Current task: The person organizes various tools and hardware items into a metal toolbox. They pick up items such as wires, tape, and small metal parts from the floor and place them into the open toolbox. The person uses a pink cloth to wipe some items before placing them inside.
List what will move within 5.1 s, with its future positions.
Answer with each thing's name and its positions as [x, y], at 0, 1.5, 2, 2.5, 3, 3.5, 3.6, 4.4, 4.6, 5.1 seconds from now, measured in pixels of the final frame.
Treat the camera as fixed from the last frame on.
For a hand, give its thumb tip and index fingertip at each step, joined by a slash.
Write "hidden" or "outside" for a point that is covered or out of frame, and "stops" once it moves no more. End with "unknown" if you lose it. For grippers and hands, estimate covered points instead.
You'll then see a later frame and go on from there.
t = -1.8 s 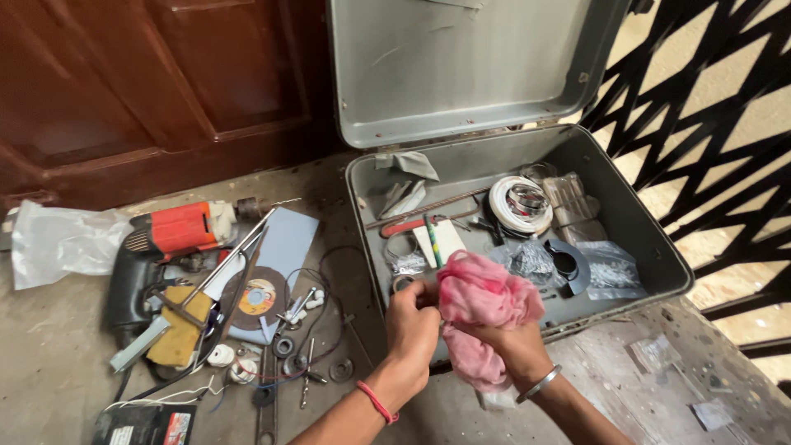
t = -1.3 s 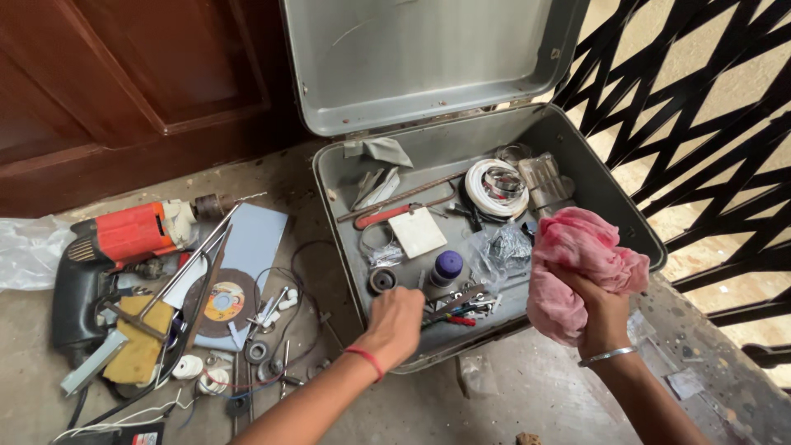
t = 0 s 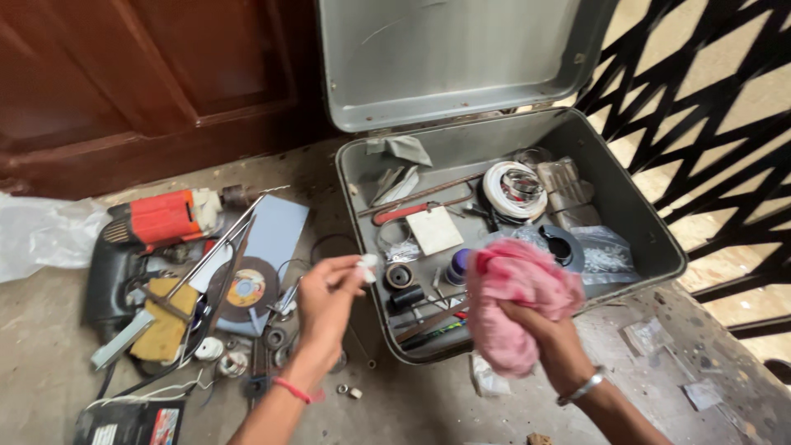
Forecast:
pink cloth: [519, 297] [493, 295] [554, 271] [513, 280] [510, 284] [494, 277] [489, 278] [492, 285] [480, 292] [542, 290]
small white plastic fitting: [367, 266] hidden [438, 297] [438, 308] stops
silver metal bolt: [289, 294] [289, 294] [289, 294] [289, 294] [356, 274] [430, 252] hidden hidden hidden [415, 252]
left hand: [360, 272]/[360, 261] [453, 284]/[456, 266] [438, 292]/[427, 292] [393, 263]/[389, 247] [292, 287]/[293, 285] [426, 264]/[430, 251] [456, 286]/[447, 264] [444, 282]/[457, 274] [436, 266]/[450, 265] [406, 249]/[404, 245]
right hand: [508, 308]/[505, 280] [484, 310]/[510, 262] [536, 274]/[559, 253] [504, 291]/[528, 263] [502, 296]/[528, 264] [484, 297]/[509, 252] [480, 300]/[500, 249] [479, 300]/[493, 261] [471, 311]/[476, 263] [529, 303]/[550, 260]

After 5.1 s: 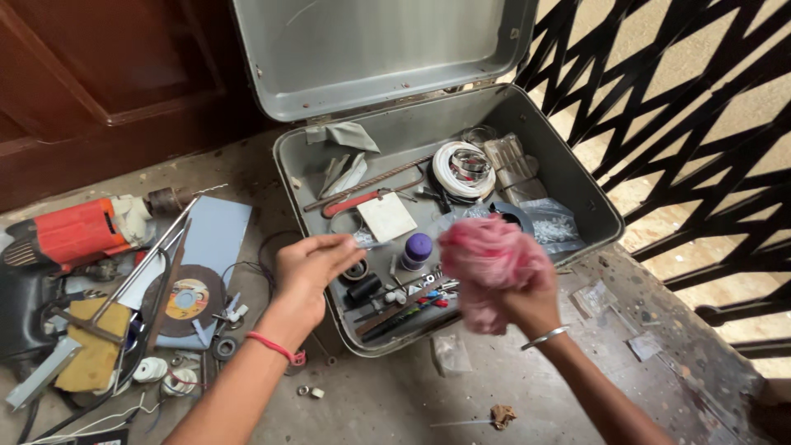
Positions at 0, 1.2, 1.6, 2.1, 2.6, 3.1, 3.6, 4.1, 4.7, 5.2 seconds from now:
pink cloth: [489, 267] [479, 256] [479, 257] [488, 260] [422, 320] [454, 286] [438, 289] [479, 265] stops
silver metal bolt: [361, 244] hidden [387, 310] stops
small pale plastic piece: [225, 316] [225, 316] hidden hidden hidden hidden hidden [383, 274] hidden hidden
left hand: [351, 242]/[350, 237] [382, 292]/[387, 287] [220, 287]/[203, 290] [226, 302]/[216, 295] [400, 289]/[402, 278] [401, 295]/[413, 271] [418, 304]/[426, 288] [387, 284]/[382, 271] [264, 273]/[257, 262] [243, 325]/[243, 304]
right hand: [479, 282]/[495, 237] [467, 266]/[486, 230] [469, 272]/[486, 239] [483, 274]/[494, 238] [425, 342]/[418, 277] [452, 295]/[444, 282] [439, 292]/[459, 262] [476, 271]/[494, 252] [476, 265]/[494, 248] [475, 271]/[488, 246]

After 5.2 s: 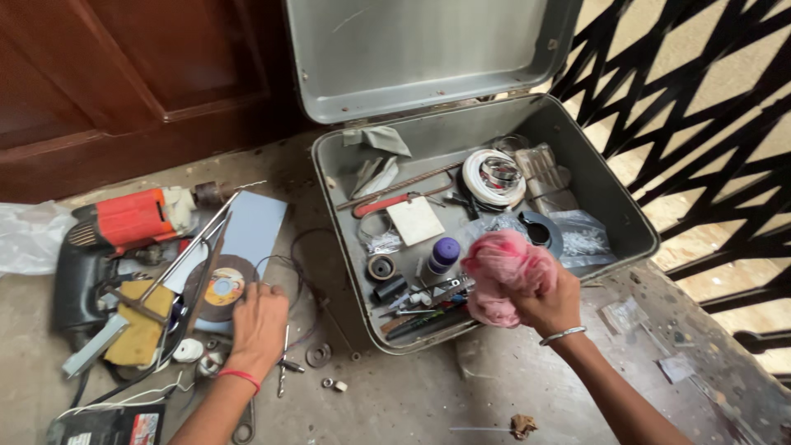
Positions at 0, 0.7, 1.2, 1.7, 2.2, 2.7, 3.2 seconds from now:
pink cloth: [507, 272] [456, 308] [471, 305] [482, 302] [478, 315] [526, 281] [515, 287]
small white plastic fitting: hidden [394, 276] hidden hidden hidden [455, 278] hidden
left hand: [275, 317]/[275, 296] [382, 269]/[375, 273] [433, 270]/[452, 279] [453, 285]/[456, 267] [459, 277]/[469, 264] [446, 280]/[447, 277] [414, 294]/[416, 291]
right hand: [505, 280]/[520, 255] [473, 312]/[467, 260] [468, 301]/[480, 271] [485, 294]/[492, 268] [476, 300]/[480, 281] [521, 267]/[553, 250] [501, 279]/[529, 252]

